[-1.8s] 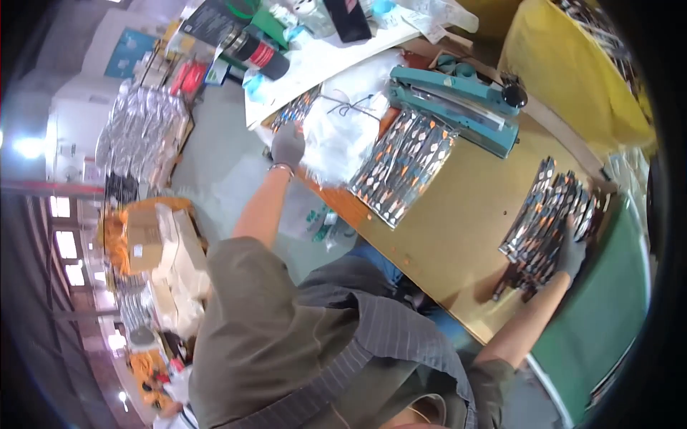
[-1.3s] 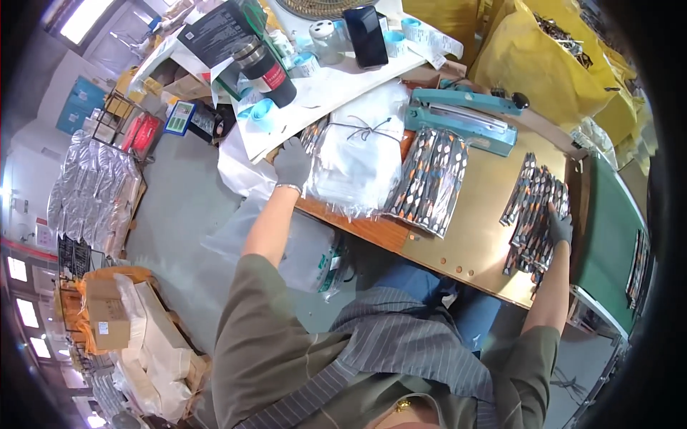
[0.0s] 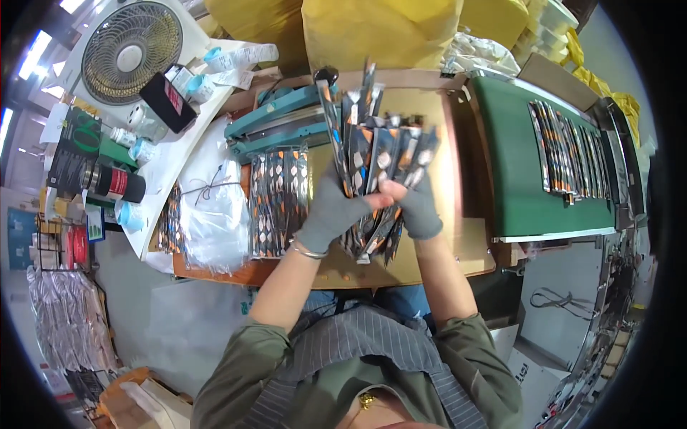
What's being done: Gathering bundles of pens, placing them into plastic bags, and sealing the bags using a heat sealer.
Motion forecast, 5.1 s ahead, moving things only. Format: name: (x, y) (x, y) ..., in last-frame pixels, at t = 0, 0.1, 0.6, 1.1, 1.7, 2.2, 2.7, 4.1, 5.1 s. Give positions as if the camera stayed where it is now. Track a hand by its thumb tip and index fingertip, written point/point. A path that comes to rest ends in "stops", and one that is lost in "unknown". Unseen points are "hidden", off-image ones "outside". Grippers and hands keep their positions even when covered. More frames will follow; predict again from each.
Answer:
bundle of wrapped pens: (378, 166) (383, 159) (340, 300) (322, 313) (352, 306) (365, 306) (352, 300) (295, 227) (298, 188)
clear plastic bag: hidden hidden hidden (206, 232) (297, 240) (325, 219) (354, 266) (294, 218) (297, 185)
left hand: (389, 196)/(375, 163) (381, 228)/(361, 150) (344, 305)/(366, 281) (214, 209)/(217, 209) (268, 213)/(274, 222) (283, 166)/(301, 164) (330, 314)/(324, 311) (280, 191)/(271, 154) (268, 183)/(253, 184)
right hand: (382, 184)/(387, 149) (385, 225)/(402, 129) (322, 246)/(327, 177) (307, 243)/(305, 246) (352, 237)/(337, 220) (373, 241)/(355, 225) (366, 307)/(335, 298) (328, 176)/(340, 178) (331, 89)/(339, 92)

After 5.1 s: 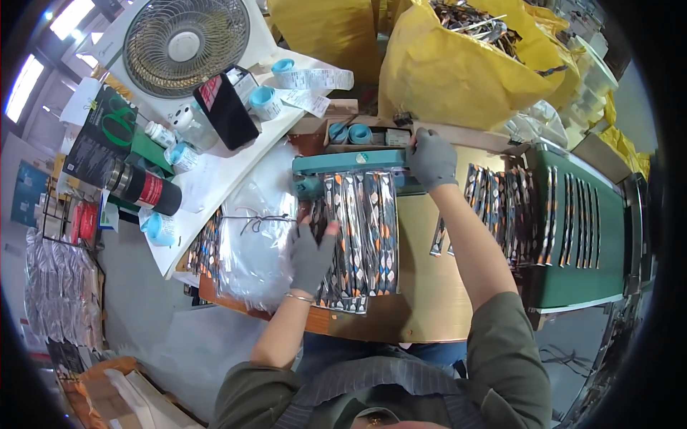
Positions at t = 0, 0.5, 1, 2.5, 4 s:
teal heat sealer: (354, 166) (367, 173) stops
sealed pack of wrapped pens: (339, 302) (330, 297) (192, 358) hidden hidden
bundle of wrapped pens: (362, 234) (367, 249) (217, 306) hidden hidden
clear plastic bag: (362, 231) (367, 244) (213, 302) hidden hidden
bundle of wrapped pens: (496, 209) (496, 209) (496, 209) (487, 217) (382, 367)
left hand: (333, 224)/(312, 220) (343, 241)/(333, 237) (203, 339)/(187, 338) (278, 333)/(268, 313) (355, 316)/(354, 299)
right hand: (415, 139)/(420, 142) (383, 254)/(388, 254) (245, 346)/(233, 293) (494, 187)/(523, 175) (383, 322)/(377, 319)

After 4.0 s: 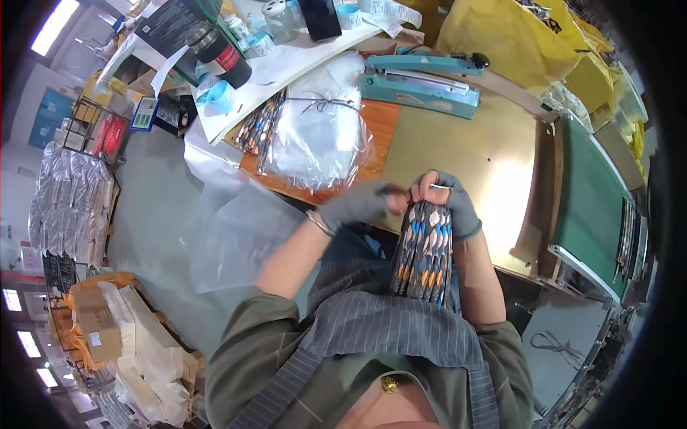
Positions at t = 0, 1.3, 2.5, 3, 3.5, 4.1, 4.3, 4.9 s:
teal heat sealer: (421, 84) (421, 84) (421, 84) (421, 84) (421, 84) (414, 67) (412, 82) (421, 80)
bundle of wrapped pens: (423, 249) (446, 258) (495, 171) (510, 165) (457, 149) (417, 134) (419, 137) (406, 142)
clear plastic bag: hidden (423, 170) (498, 168) (511, 160) (458, 144) (418, 130) (420, 133) (406, 138)
left hand: (399, 200)/(397, 190) (380, 130)/(388, 147) (462, 74)/(458, 66) (466, 107)/(466, 101) (458, 89)/(454, 78) (419, 108)/(416, 109) (413, 110)/(412, 113) (401, 113)/(398, 119)
right hand: (433, 192)/(426, 192) (472, 193)/(459, 186) (526, 127)/(533, 119) (536, 172)/(537, 167) (482, 131)/(483, 139) (455, 45)/(464, 45) (462, 72)/(467, 74) (464, 140)/(478, 125)

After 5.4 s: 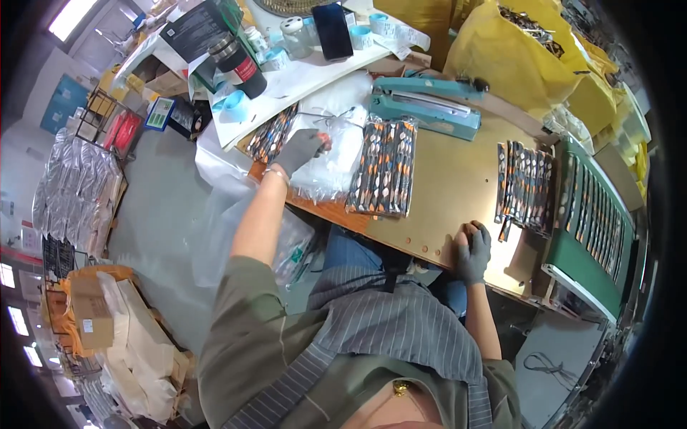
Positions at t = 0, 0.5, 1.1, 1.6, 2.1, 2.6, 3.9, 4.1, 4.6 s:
bundle of wrapped pens: (524, 188) (524, 188) (524, 188) (500, 189) (492, 170) (453, 248) (487, 162) (473, 161) (500, 172)
clear plastic bag: (325, 156) (461, 211) (413, 157) (451, 169) (436, 118) hidden (483, 160) (475, 158) (499, 174)
left hand: (328, 143)/(326, 149) (438, 206)/(441, 207) (457, 178)/(449, 165) (506, 171)/(481, 159) (485, 204)/(468, 131) (453, 227)/(472, 226) (451, 152)/(450, 146) (463, 134)/(462, 130) (503, 149)/(500, 157)
right hand: (464, 235)/(471, 225) (469, 197)/(471, 208) (596, 214)/(601, 221) (506, 166)/(511, 179) (492, 203)/(502, 152) (455, 196)/(437, 176) (531, 161)/(529, 156) (534, 153)/(533, 152) (517, 168)/(540, 140)

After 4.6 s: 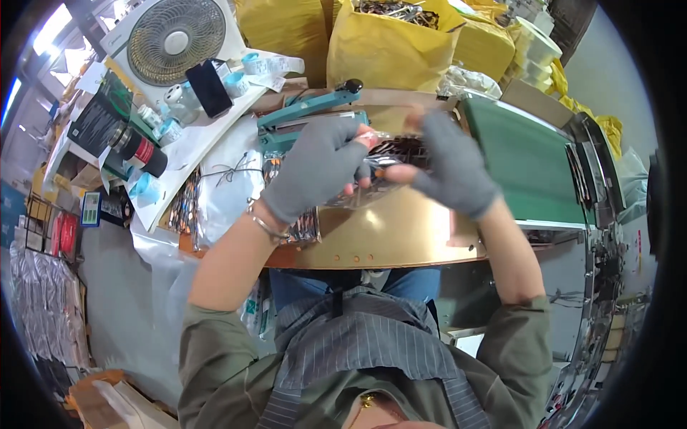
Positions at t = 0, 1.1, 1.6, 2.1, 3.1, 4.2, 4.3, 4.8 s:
bundle of wrapped pens: (295, 220) (295, 220) (294, 226) (229, 266) (191, 323) hidden hidden hidden
clear plastic bag: (295, 220) (295, 220) (294, 226) (227, 265) (191, 323) hidden hidden hidden
bundle of wrapped pens: (384, 166) (318, 177) (333, 180) (266, 218) (214, 310) hidden hidden hidden
clear plastic bag: (381, 169) (318, 175) (334, 177) (265, 212) (214, 309) hidden hidden hidden
clear plastic bag: hidden hidden hidden hidden hidden (245, 209) (256, 205) (346, 232)
left hand: (374, 145)/(378, 152) (303, 160)/(295, 162) (305, 193)/(292, 191) (185, 286)/(171, 280) (174, 355)/(189, 356) (240, 191)/(237, 195) (250, 186)/(252, 192) (324, 214)/(337, 212)
right hand: (397, 156)/(414, 118) (350, 100)/(359, 104) (348, 168)/(354, 166) (293, 195)/(281, 199) (226, 304)/(215, 296) (367, 254)/(368, 246) (381, 240)/(380, 237) (370, 217)/(378, 219)

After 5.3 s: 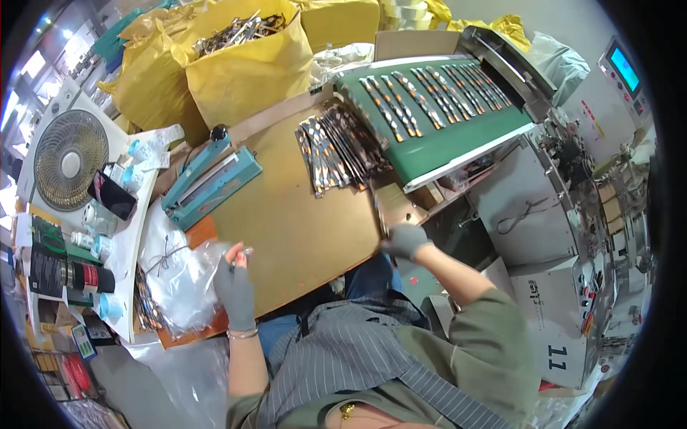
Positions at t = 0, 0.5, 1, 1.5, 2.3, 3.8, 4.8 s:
bundle of wrapped pens: (338, 150) (331, 154) (310, 181) (322, 168) (276, 191) (309, 295) (259, 212)
clear plastic bag: (202, 270) (239, 207) (257, 211) (261, 206) (221, 199) (289, 292) (251, 222)
left hand: (239, 257)/(240, 248) (283, 193)/(283, 200) (300, 197)/(280, 188) (302, 193)/(283, 184) (283, 206)/(267, 186) (318, 316)/(309, 322) (211, 208)/(220, 202)
right hand: (383, 241)/(390, 241) (319, 151)/(338, 136) (394, 95)/(403, 89) (368, 129)/(372, 109) (279, 194)/(271, 181) (329, 287)/(329, 283) (267, 167)/(262, 126)

